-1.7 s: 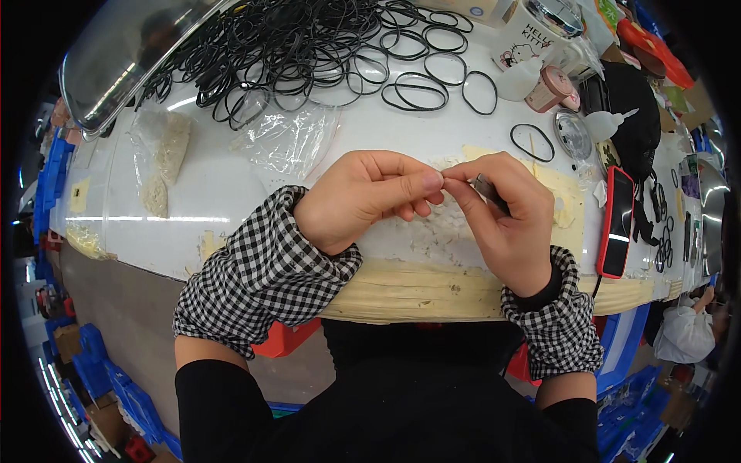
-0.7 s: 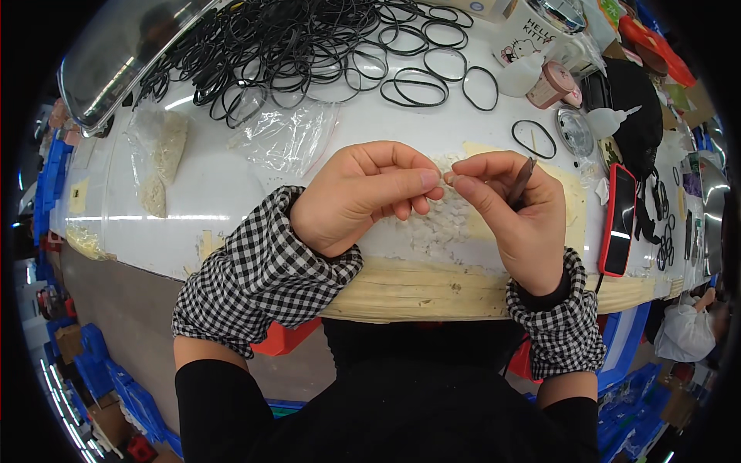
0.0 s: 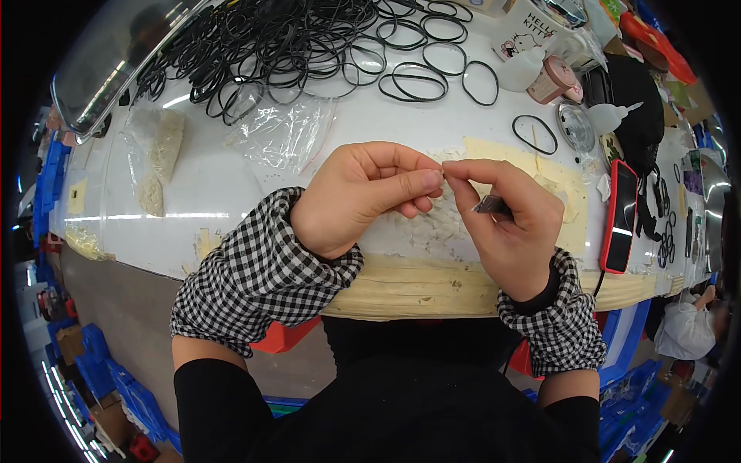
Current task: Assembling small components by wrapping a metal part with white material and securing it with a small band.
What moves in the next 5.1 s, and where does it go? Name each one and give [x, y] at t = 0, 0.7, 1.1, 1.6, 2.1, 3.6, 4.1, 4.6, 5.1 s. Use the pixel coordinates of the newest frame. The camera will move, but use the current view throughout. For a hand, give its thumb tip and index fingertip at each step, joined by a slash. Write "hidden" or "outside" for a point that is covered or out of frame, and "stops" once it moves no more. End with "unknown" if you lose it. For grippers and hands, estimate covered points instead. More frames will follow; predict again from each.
gray metal craft blade: [492, 206] [496, 196] [512, 184] [497, 197] [513, 175] [455, 174] [451, 172] [452, 175] [454, 179]
tiny whitish plastic part: [442, 171] [441, 172] [444, 166] [440, 175] [443, 171] [430, 168] stops
left hand: [431, 173]/[437, 180] [429, 170]/[437, 177] [429, 166]/[437, 171] [429, 171]/[441, 177] [426, 162]/[438, 169] [414, 144]/[430, 155] [412, 145]/[427, 154] [413, 149]/[428, 153] [412, 152]/[429, 153]
right hand: [462, 189]/[458, 168] [466, 187]/[454, 166] [462, 178]/[458, 162] [459, 183]/[454, 168] [459, 179]/[452, 165] [421, 187]/[465, 188] stops

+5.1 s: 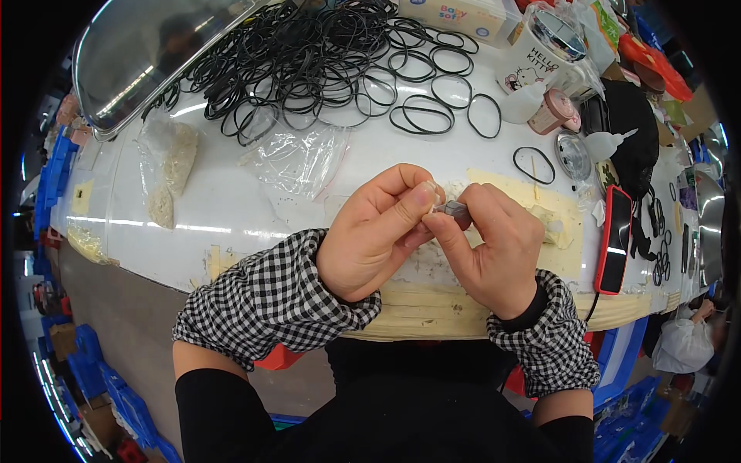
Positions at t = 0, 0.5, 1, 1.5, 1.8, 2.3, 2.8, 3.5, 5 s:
gray metal craft blade: [457, 212] [458, 215] [463, 216] [444, 241] [439, 248] [484, 214] [473, 226] [468, 216] [467, 221]
tiny whitish plastic part: [434, 206] [417, 189] [429, 206] [430, 207] [435, 211] [438, 196] [447, 206] [445, 214] [446, 216]
left hand: [421, 188]/[436, 189] [413, 182]/[415, 183] [423, 191]/[426, 196] [419, 182]/[435, 198] [427, 195]/[437, 205] [426, 182]/[438, 198] [434, 193]/[443, 206] [434, 198]/[440, 213] [433, 203]/[441, 208]

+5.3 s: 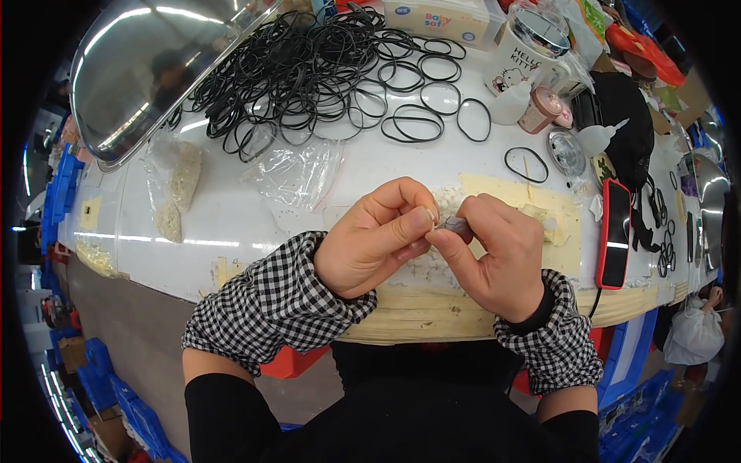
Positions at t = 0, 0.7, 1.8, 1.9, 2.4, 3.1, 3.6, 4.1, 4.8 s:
gray metal craft blade: [459, 226] [487, 207] [461, 222] [460, 222] [460, 228] [460, 231] [466, 241] [467, 232] [437, 243]
tiny whitish plastic part: [435, 218] [438, 213] [436, 227] [435, 229] [435, 234] [435, 237] [436, 221] hidden hidden
right hand: [427, 238]/[467, 236] [452, 219]/[462, 207] [436, 236]/[476, 232] [436, 237]/[477, 233] [433, 242]/[474, 240] [434, 247]/[473, 242] [439, 256]/[475, 254] [460, 234]/[459, 219] [438, 240]/[437, 230]

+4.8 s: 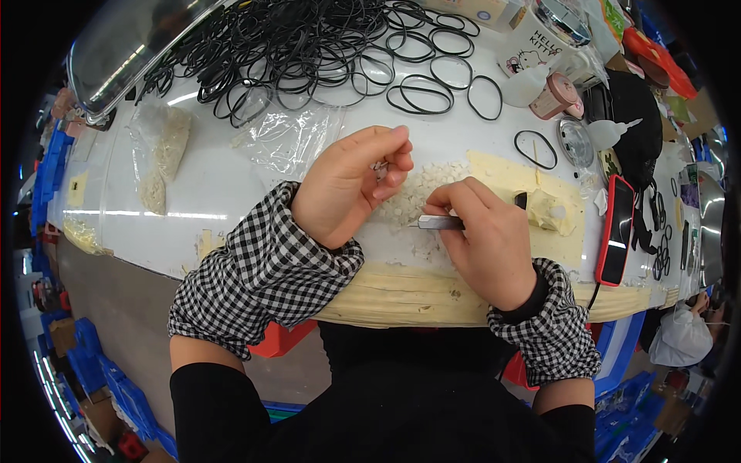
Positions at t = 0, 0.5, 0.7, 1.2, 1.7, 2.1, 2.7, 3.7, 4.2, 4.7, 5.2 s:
gray metal craft blade: [441, 222] [504, 202] [501, 203] [500, 204] [500, 203] [502, 201] [512, 197] [493, 206] [493, 214] [463, 197] [461, 198]
tiny whitish plastic part: hidden [451, 194] [453, 186] [443, 182] [445, 186] [449, 181] [451, 184] [439, 186] [435, 195] stops
left hand: [394, 129]/[403, 153] [436, 186]/[454, 195] [435, 179]/[450, 188] [428, 175]/[440, 183] [429, 180]/[438, 187] [434, 178]/[442, 184] [435, 175]/[444, 184] [432, 169]/[436, 174] stops
right hand: [442, 219]/[443, 207] [464, 194]/[463, 184] [462, 188]/[457, 176] [459, 195]/[459, 181] [458, 199]/[461, 187] [459, 195]/[465, 184] [459, 197]/[463, 178] [445, 200]/[456, 195] [441, 207]/[459, 199] [433, 209]/[477, 207] [433, 209]/[476, 213]

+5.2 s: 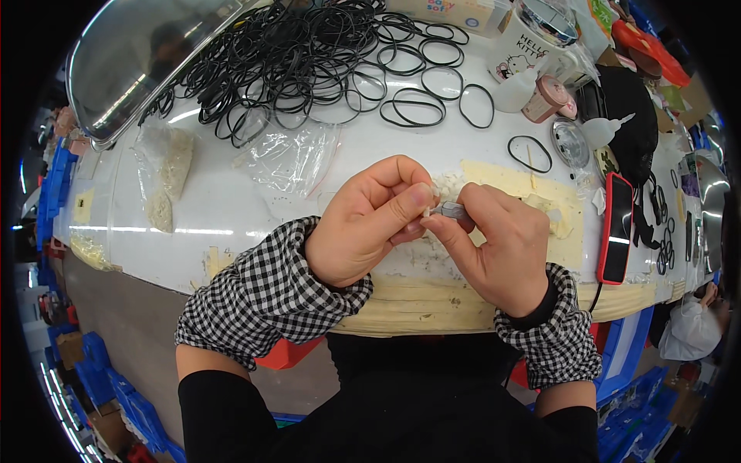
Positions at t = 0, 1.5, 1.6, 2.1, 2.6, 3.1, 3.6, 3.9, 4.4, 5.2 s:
gray metal craft blade: [453, 211] [452, 214] [455, 213] [445, 253] [490, 214] [481, 214] [478, 203] [482, 207] [464, 206] [463, 206]
tiny whitish plastic part: [427, 210] [426, 211] [425, 206] [425, 202] [439, 194] [439, 200] [440, 199] [440, 205] stops
left hand: [422, 186]/[428, 193] [423, 189]/[424, 195] [421, 185]/[426, 193] [420, 179]/[438, 201] [424, 188]/[433, 197] [428, 192]/[437, 202] [430, 190]/[445, 206] [429, 193]/[439, 205] [423, 193]/[443, 210] [428, 192]/[442, 214]
right hand: [426, 223]/[469, 224] [432, 225]/[471, 225] [436, 226]/[465, 220] [445, 224]/[442, 203] [458, 214]/[458, 197] [448, 220]/[456, 208] [447, 208]/[460, 199] [451, 216]/[461, 209] [434, 221]/[478, 213] [443, 212]/[490, 218]

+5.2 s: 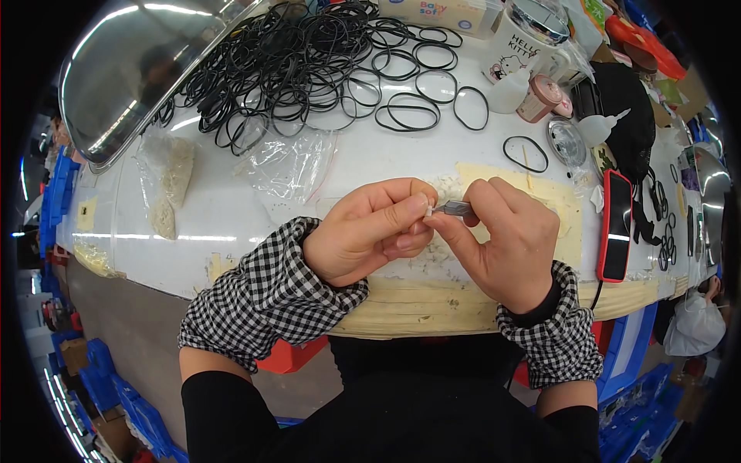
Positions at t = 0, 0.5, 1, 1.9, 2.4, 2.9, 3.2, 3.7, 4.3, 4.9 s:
gray metal craft blade: [456, 208] [456, 210] [454, 214] [455, 210] [464, 233] [469, 232] [480, 224] [483, 208] [454, 211] [450, 214]
tiny whitish plastic part: [430, 211] [430, 211] [430, 215] [425, 208] [430, 205] [427, 195] [431, 205] [433, 207] [430, 212] [429, 214]
left hand: [420, 196]/[434, 217] [419, 199]/[436, 216] [419, 202]/[441, 218] [420, 196]/[425, 214] [420, 192]/[434, 214] [410, 184]/[430, 199] [414, 190]/[430, 209] [416, 189]/[436, 208] [413, 194]/[428, 212] [411, 198]/[429, 204]
right hand: [437, 215]/[483, 220] [439, 215]/[483, 223] [428, 228]/[469, 226] [438, 216]/[483, 218] [452, 222]/[448, 205] [455, 213]/[446, 193] [447, 218]/[448, 203] [435, 222]/[453, 205] [423, 227]/[464, 223] [420, 228]/[456, 226]

